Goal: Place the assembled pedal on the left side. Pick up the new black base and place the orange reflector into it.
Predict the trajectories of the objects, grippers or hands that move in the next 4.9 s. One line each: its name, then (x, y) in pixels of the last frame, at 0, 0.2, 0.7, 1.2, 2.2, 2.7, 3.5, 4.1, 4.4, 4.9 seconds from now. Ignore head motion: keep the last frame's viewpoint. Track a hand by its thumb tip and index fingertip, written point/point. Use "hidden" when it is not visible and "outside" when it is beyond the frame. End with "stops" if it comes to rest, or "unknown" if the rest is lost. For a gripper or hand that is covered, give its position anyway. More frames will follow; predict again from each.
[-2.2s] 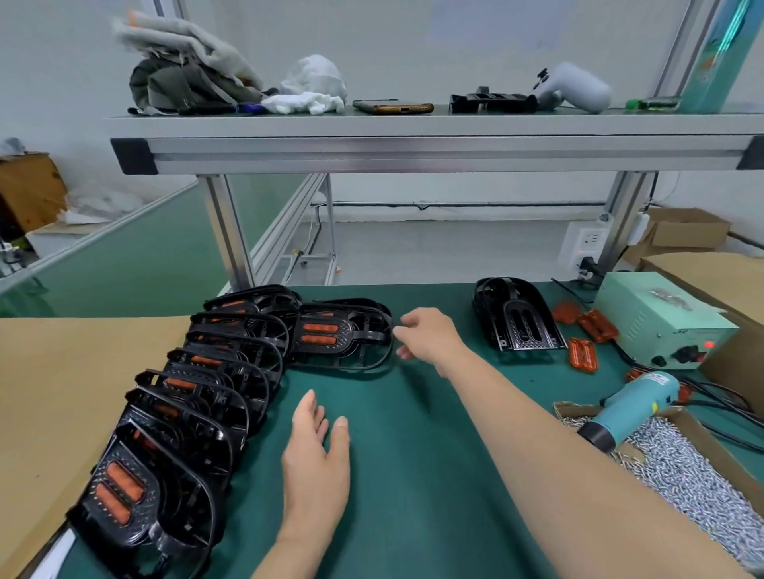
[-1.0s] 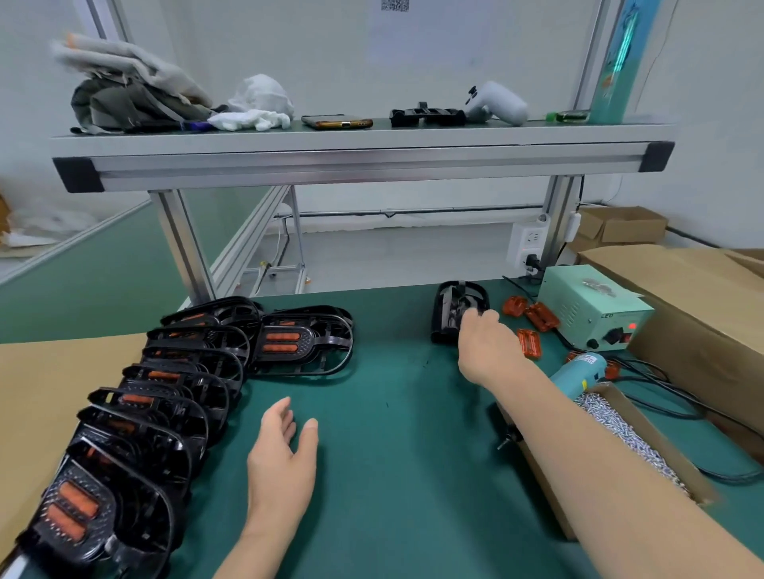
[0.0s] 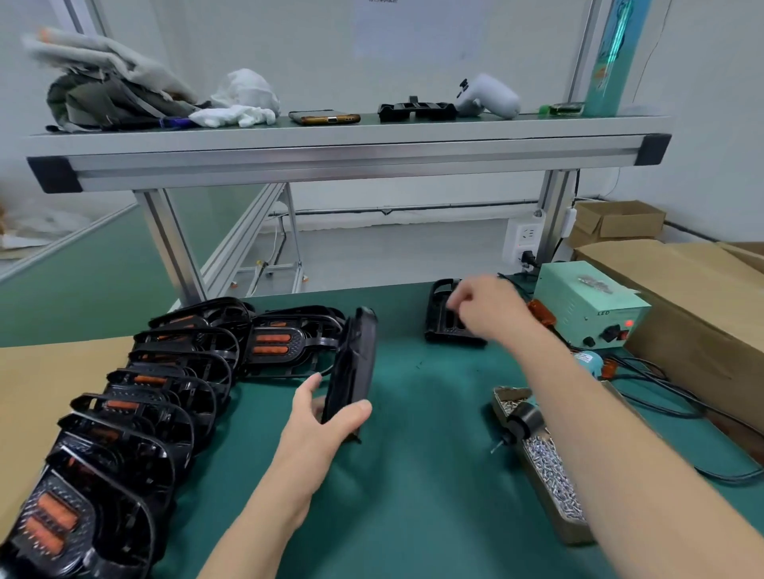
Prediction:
black pedal base: (353, 370) (371, 388) (374, 414) (380, 452) (376, 507) stops
orange reflector: hidden hidden hidden (514, 367) (483, 312) (363, 395) (358, 408) (370, 432) (364, 458) (361, 476)
orange reflector: (541, 313) (539, 322) (536, 345) (532, 371) (540, 372) stops
left hand: (366, 406)/(326, 367) (381, 448)/(324, 361) (363, 476)/(348, 365) (357, 509)/(355, 391) (388, 451)/(370, 393) (364, 391)/(367, 364) (358, 414)/(362, 378) (372, 403)/(373, 352) (325, 414)/(334, 413) (341, 471)/(349, 466)
right hand: (472, 305)/(450, 305) (507, 305)/(513, 286) (494, 316)/(505, 303) (492, 350)/(489, 341) (486, 324)/(489, 310) (386, 418)/(378, 403) (382, 434)/(376, 409) (378, 409)/(375, 408) (376, 441)/(382, 440) (371, 458)/(383, 461)

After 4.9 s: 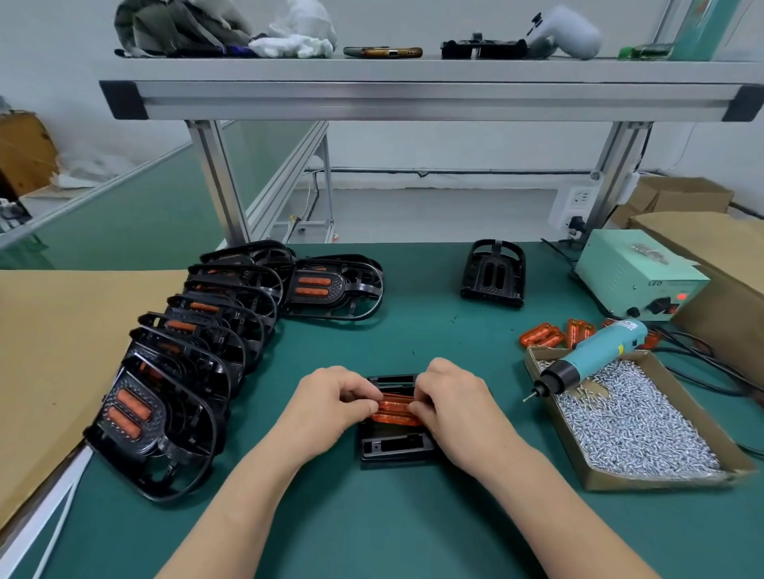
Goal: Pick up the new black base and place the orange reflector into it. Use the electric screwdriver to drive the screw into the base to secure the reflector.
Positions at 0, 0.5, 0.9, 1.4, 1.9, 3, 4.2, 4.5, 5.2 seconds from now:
black pedal base: (408, 432) (408, 432) (413, 426) (442, 416) (452, 417) (456, 403) stops
orange reflector: (395, 409) (400, 409) (406, 413) (418, 414) (421, 417) hidden (422, 409) stops
teal electric screwdriver: (590, 357) (590, 357) (590, 357) (590, 357) (590, 357) (590, 357) (579, 345) (531, 320) (525, 309)
small silver screw: hidden hidden hidden hidden hidden (460, 371) (433, 381) (445, 397) (417, 379)
left hand: (376, 404)/(385, 399) (376, 408)/(383, 408) (398, 410)/(405, 402) (408, 409)/(414, 410) (398, 397)/(417, 403) (470, 386)/(465, 382) (432, 391)/(434, 380) (439, 406)/(440, 396) (414, 392)/(409, 383)
right hand: (405, 394)/(417, 399) (417, 389)/(418, 395) (421, 392)/(420, 392) (567, 374)/(569, 384) (573, 417)/(570, 420) (461, 372)/(463, 362) (565, 300)/(564, 318) (518, 276)/(508, 282) (503, 268)/(515, 282)

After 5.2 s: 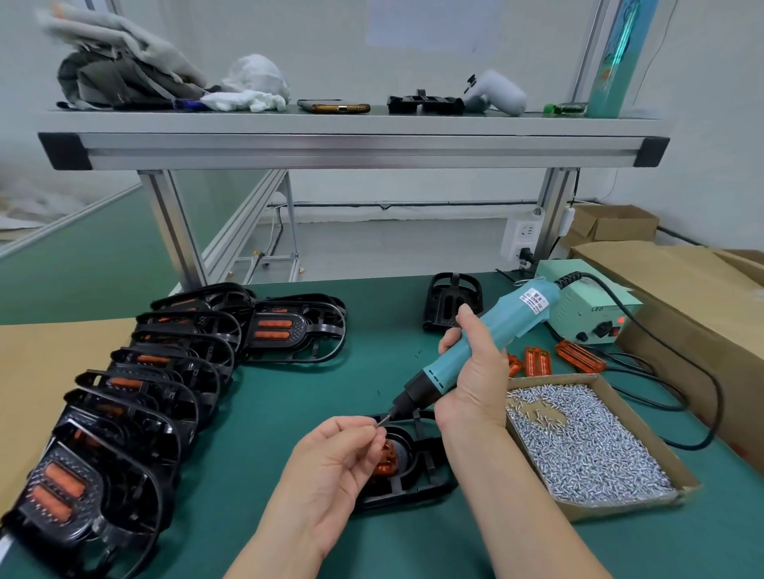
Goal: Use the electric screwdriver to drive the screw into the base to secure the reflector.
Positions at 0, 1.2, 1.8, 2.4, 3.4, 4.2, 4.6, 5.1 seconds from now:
black pedal base: (403, 462) (403, 462) (403, 462) (407, 467) (388, 466) (395, 466) (406, 462) (410, 459)
teal electric screwdriver: (477, 347) (472, 351) (475, 344) (486, 349) (451, 343) (442, 342) (493, 326) (538, 379)
left hand: (378, 438)/(373, 428) (369, 425)/(368, 416) (374, 437)/(374, 384) (397, 443)/(375, 379) (407, 490)/(381, 418) stops
right hand: (457, 306)/(469, 318) (454, 312)/(465, 319) (450, 309)/(459, 320) (457, 321)/(468, 337) (414, 326)/(424, 340) (403, 331)/(415, 349) (467, 294)/(470, 307) (540, 348)/(537, 361)

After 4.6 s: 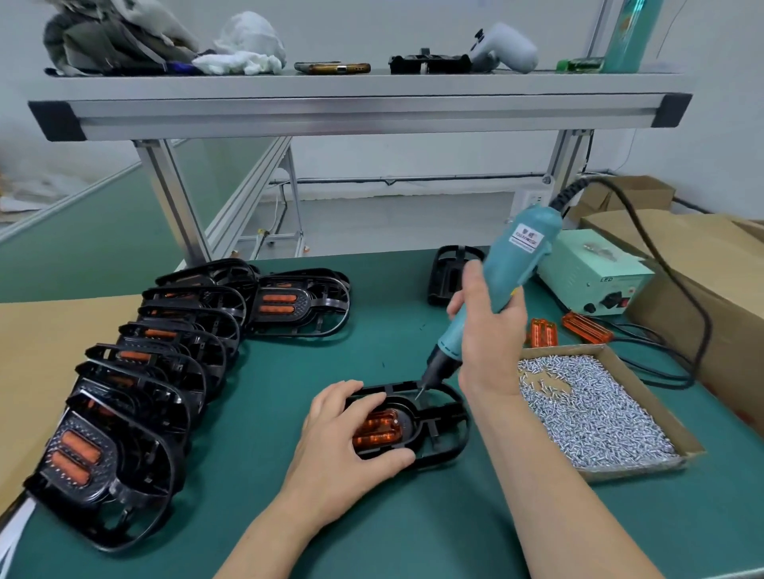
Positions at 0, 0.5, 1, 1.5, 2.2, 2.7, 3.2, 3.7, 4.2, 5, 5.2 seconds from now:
black pedal base: (408, 427) (411, 425) (412, 427) (414, 429) (420, 435) (420, 435) (420, 435) (420, 435) (420, 435) (420, 435) (391, 436)
teal electric screwdriver: (497, 291) (544, 348) (544, 355) (552, 353) (552, 353) (542, 355) (540, 353) (535, 321) (525, 301) (497, 298) (475, 299)
small silver screw: hidden hidden hidden hidden (434, 365) (409, 386) (392, 382) (409, 404) (398, 395) (383, 398) (370, 404)
left hand: (409, 456)/(386, 392) (409, 455)/(386, 393) (409, 455)/(385, 392) (398, 434)/(383, 385) (437, 376)/(443, 381) (404, 384)/(402, 383) (395, 393)/(387, 386) (405, 403)/(400, 405) (398, 406)/(394, 405) (379, 409)/(382, 410) (377, 464)/(345, 366)
right hand: (471, 262)/(475, 276) (547, 319)/(543, 333) (557, 331)/(556, 349) (534, 406)/(544, 408) (443, 375)/(435, 369) (536, 322)/(544, 337) (535, 326)/(543, 345) (511, 279)/(515, 282) (490, 265)/(509, 272) (456, 270)/(472, 276) (434, 274)/(447, 279)

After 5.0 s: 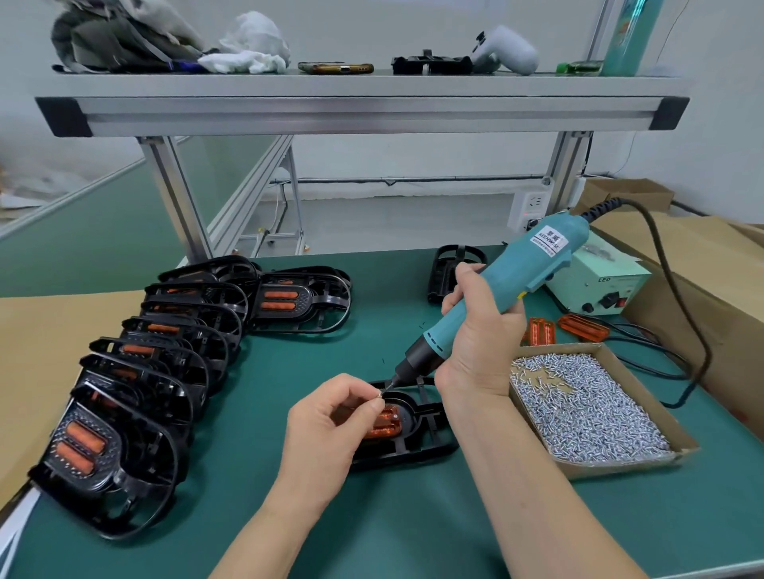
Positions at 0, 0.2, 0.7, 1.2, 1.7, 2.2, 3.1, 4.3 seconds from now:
black pedal base: (403, 425) (392, 426) (380, 430) (375, 428) (377, 427) (384, 430) (390, 428) (387, 400)
orange reflector: (383, 423) (383, 423) (383, 423) (383, 423) (383, 423) (383, 423) (383, 423) (363, 398)
teal electric screwdriver: (497, 294) (475, 294) (395, 307) (389, 306) (371, 306) (359, 312) (405, 318) (545, 355)
left hand: (379, 403)/(382, 404) (377, 456)/(346, 362) (371, 468)/(321, 356) (371, 468)/(321, 358) (372, 465)/(322, 357) (372, 465)/(323, 358) (372, 468)/(326, 360) (358, 422)/(351, 401)
right hand: (457, 267)/(472, 273) (434, 271)/(448, 276) (364, 290)/(375, 294) (360, 294)/(370, 296) (344, 299)/(354, 305) (333, 312)/(351, 329) (375, 313)/(377, 333) (548, 327)/(576, 347)

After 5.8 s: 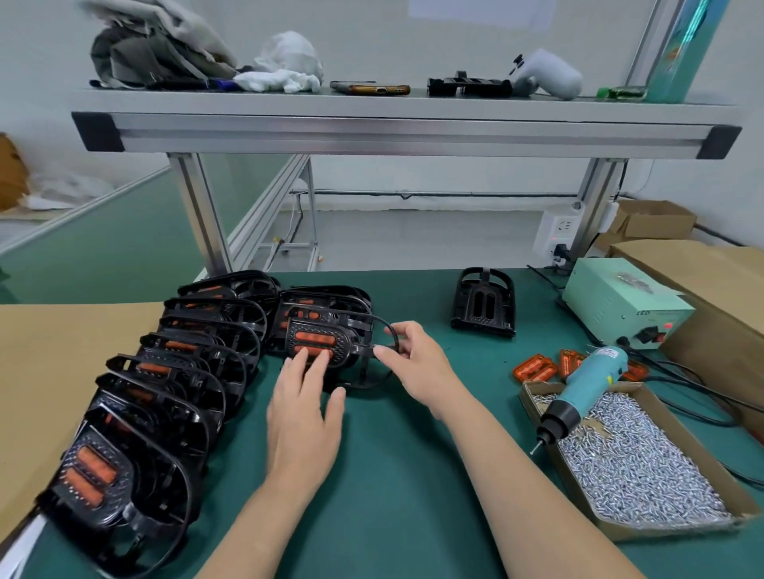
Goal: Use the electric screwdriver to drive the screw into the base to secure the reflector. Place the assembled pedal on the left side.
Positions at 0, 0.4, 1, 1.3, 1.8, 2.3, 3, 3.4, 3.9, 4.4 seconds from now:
black pedal base: (483, 302) (483, 302) (483, 295) (483, 312) (463, 309) (388, 349) (413, 405) (422, 455) (426, 471) (426, 471)
orange reflector: (314, 344) (299, 339) stops
orange reflector: (535, 370) (535, 370) (535, 370) (535, 370) (535, 370) (535, 370) (531, 370) (530, 370) (501, 343) (420, 380)
left hand: (337, 389)/(323, 350) (351, 390)/(339, 355) (351, 387)/(336, 353) (350, 386)/(334, 353) (341, 386)/(327, 357) (348, 338)/(395, 351) (408, 457)/(376, 362) (404, 507)/(393, 378) (426, 474)/(398, 374) (426, 400)/(406, 350)
right hand: (375, 343)/(383, 330) (372, 332)/(384, 325) (482, 330)/(483, 308) (485, 339)/(471, 327) (460, 330)/(458, 314) (395, 403)/(383, 384) (489, 329)/(490, 319) (518, 365)/(531, 352) (511, 328)/(508, 323) (444, 370)/(437, 360)

